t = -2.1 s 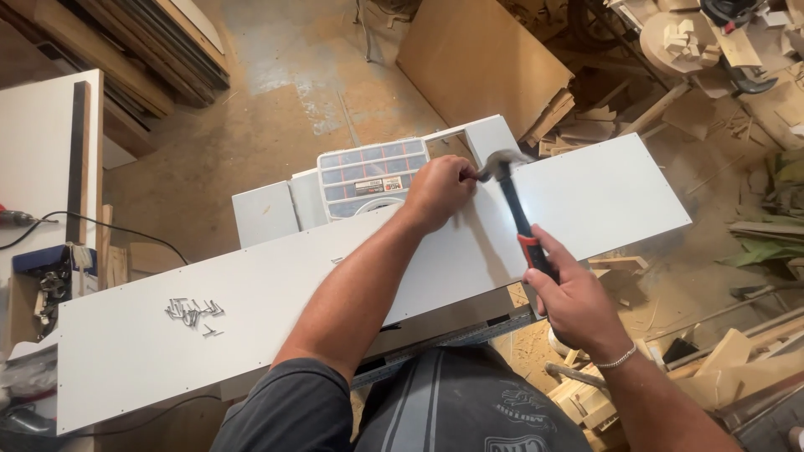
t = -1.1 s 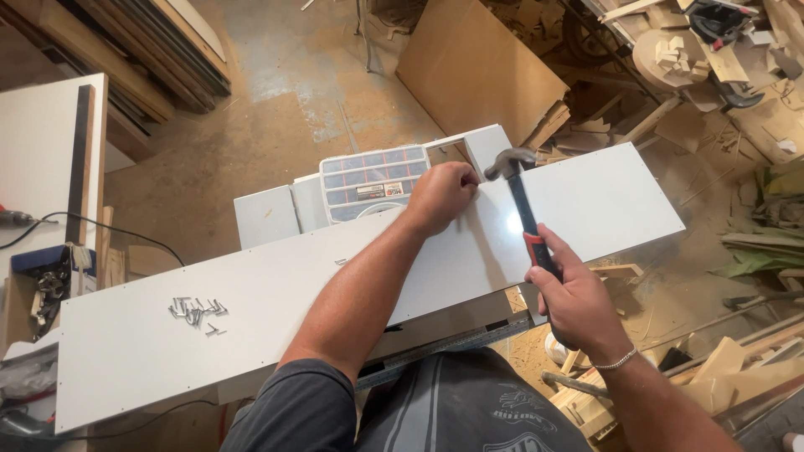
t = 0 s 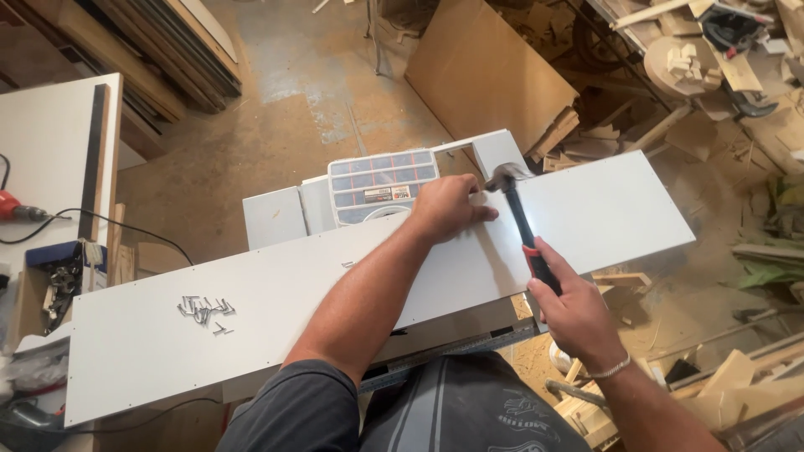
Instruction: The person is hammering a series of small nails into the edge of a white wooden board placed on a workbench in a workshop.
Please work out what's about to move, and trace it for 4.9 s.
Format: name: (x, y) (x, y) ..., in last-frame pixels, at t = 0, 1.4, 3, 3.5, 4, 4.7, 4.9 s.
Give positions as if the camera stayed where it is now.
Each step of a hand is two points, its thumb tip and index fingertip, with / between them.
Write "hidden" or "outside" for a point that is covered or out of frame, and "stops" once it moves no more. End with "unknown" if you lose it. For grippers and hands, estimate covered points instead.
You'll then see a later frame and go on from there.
claw hammer with black and red handle: (526, 236) (640, 250) hidden (564, 272) (543, 288) (570, 278) (575, 273)
left hand: (493, 213)/(475, 200) (484, 197)/(460, 211) (386, 204)/(369, 231) (343, 280)/(345, 280) (329, 280)/(339, 291) (482, 398)/(493, 398) (476, 392)/(479, 393)
right hand: (535, 281)/(538, 245) (633, 300)/(642, 255) unknown

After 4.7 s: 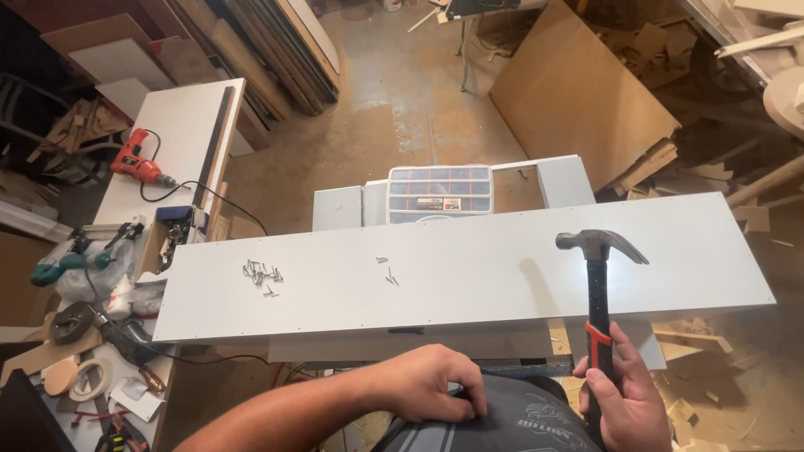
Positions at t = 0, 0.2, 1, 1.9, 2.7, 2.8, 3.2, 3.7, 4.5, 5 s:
claw hammer with black and red handle: (598, 319) (605, 315) (590, 314) (505, 266) (507, 268) (517, 262) (496, 269) (501, 262) (512, 263) (569, 347)
left hand: (470, 410)/(481, 414) (468, 405)/(471, 407) (462, 222)/(468, 228) (463, 226)/(470, 220) (462, 238)/(472, 213) (465, 246)/(472, 210) (468, 243)/(460, 229) (470, 244)/(460, 228) (469, 228)/(450, 236) (396, 220)/(400, 229)
right hand: (594, 371)/(607, 322) (602, 367)/(612, 319) (592, 368)/(599, 320) (511, 308)/(514, 264) (514, 311)/(519, 268) (516, 310)/(523, 267) (506, 311)/(510, 267) (504, 311)/(505, 264) (517, 316)/(519, 268) (562, 401)/(579, 352)

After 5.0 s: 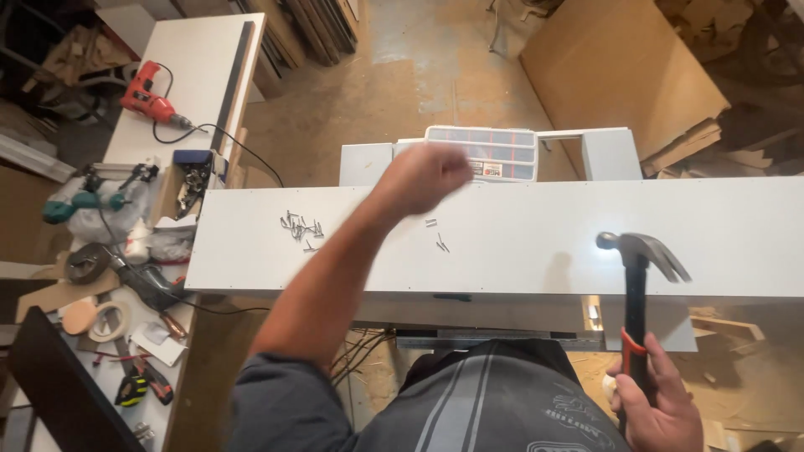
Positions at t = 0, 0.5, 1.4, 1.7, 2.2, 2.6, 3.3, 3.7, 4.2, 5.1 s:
claw hammer with black and red handle: (634, 326) (629, 352) (764, 402) (798, 411) (801, 421) (803, 422) (798, 413) outside outside outside
small metal nail: (431, 220) (431, 220) hidden hidden hidden hidden hidden hidden (700, 285) (729, 292)
left hand: (460, 177)/(463, 188) (422, 220)/(433, 211) (424, 226)/(421, 222) (471, 238)/(480, 230) outside outside (692, 343)/(690, 347) (721, 296)/(719, 301) (716, 289)/(719, 289) (743, 302)/(739, 305)
right hand: (622, 380)/(645, 332) (619, 406)/(641, 360) outside/(780, 413) outside outside outside outside outside outside outside

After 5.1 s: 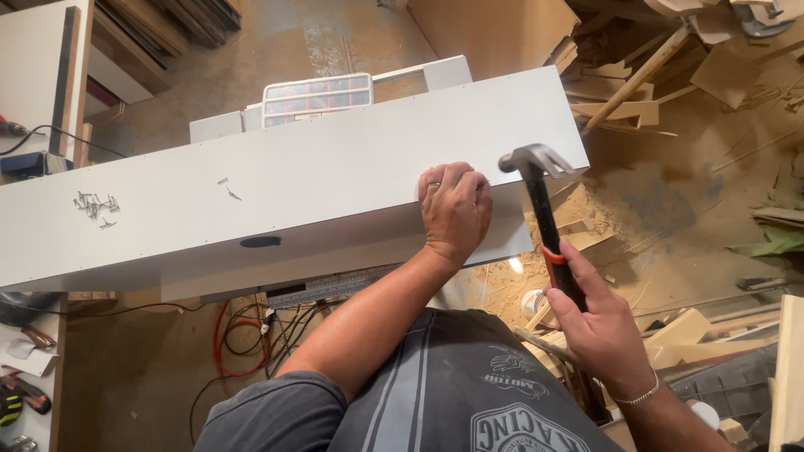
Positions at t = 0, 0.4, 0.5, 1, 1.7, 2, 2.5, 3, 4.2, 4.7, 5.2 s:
claw hammer with black and red handle: (550, 242) (540, 241) (552, 242) (540, 243) (549, 241) (538, 244) (529, 243) (552, 239) (449, 275) (480, 256) (571, 260)
left hand: (482, 187)/(481, 191) (484, 187)/(482, 191) (486, 185)/(482, 191) (490, 189)/(474, 172) (491, 189)/(473, 170) (489, 189)/(467, 153) (487, 189)/(466, 154) (477, 203)/(481, 185) (217, 186)/(216, 199) (217, 186)/(213, 203) (314, 285)/(313, 286)
right hand: (552, 295)/(558, 243) (550, 290)/(547, 240) (557, 291)/(562, 238) (548, 292)/(549, 238) (550, 294)/(553, 243) (540, 295)/(538, 246) (536, 293)/(537, 248) (545, 293)/(556, 243) (439, 323)/(462, 275) (472, 306)/(491, 259) (560, 300)/(579, 256)

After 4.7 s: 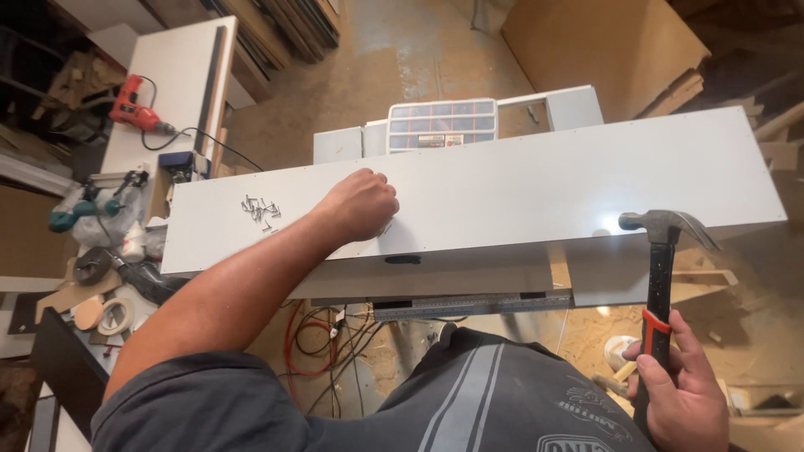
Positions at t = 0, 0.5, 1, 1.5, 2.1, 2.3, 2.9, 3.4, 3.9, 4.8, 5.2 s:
claw hammer with black and red handle: (657, 308) (763, 325) outside outside outside outside outside outside outside outside outside
left hand: (374, 204)/(368, 219) (477, 314)/(478, 316) (582, 405)/(590, 415) (729, 244)/(734, 240) (729, 227)/(729, 233) (736, 228)/(731, 231) (733, 229)/(729, 233) (727, 227)/(726, 232) (741, 233)/(705, 193) (752, 234)/(707, 193) (748, 234)/(711, 192)
right hand: (644, 361)/(670, 312) (750, 369)/(772, 322) outside outside outside outside outside outside outside outside outside

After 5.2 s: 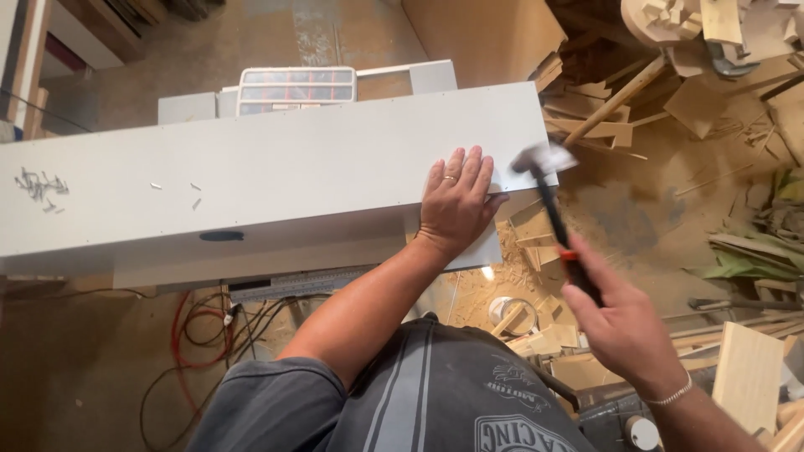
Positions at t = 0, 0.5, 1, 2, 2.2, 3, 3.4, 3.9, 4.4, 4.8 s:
claw hammer with black and red handle: (563, 241) (561, 249) (547, 248) (535, 258) (527, 257) (489, 250) (548, 244) (424, 272) (425, 301) (444, 313)
small metal nail: (156, 186) (156, 186) (156, 186) (156, 186) (156, 186) (156, 186) (155, 193) (154, 203) (153, 213) hidden
left hand: (511, 196)/(490, 159) (509, 197)/(487, 160) (510, 198)/(488, 159) (411, 207)/(420, 210) (272, 213)/(268, 228) (116, 190)/(127, 204) (132, 195)/(140, 198) (128, 205)/(142, 205) (166, 229)/(171, 228) (239, 385)/(250, 391)
right hand: (568, 292)/(566, 237) (566, 301)/(568, 251) (555, 293)/(555, 248) (522, 310)/(539, 262) unknown

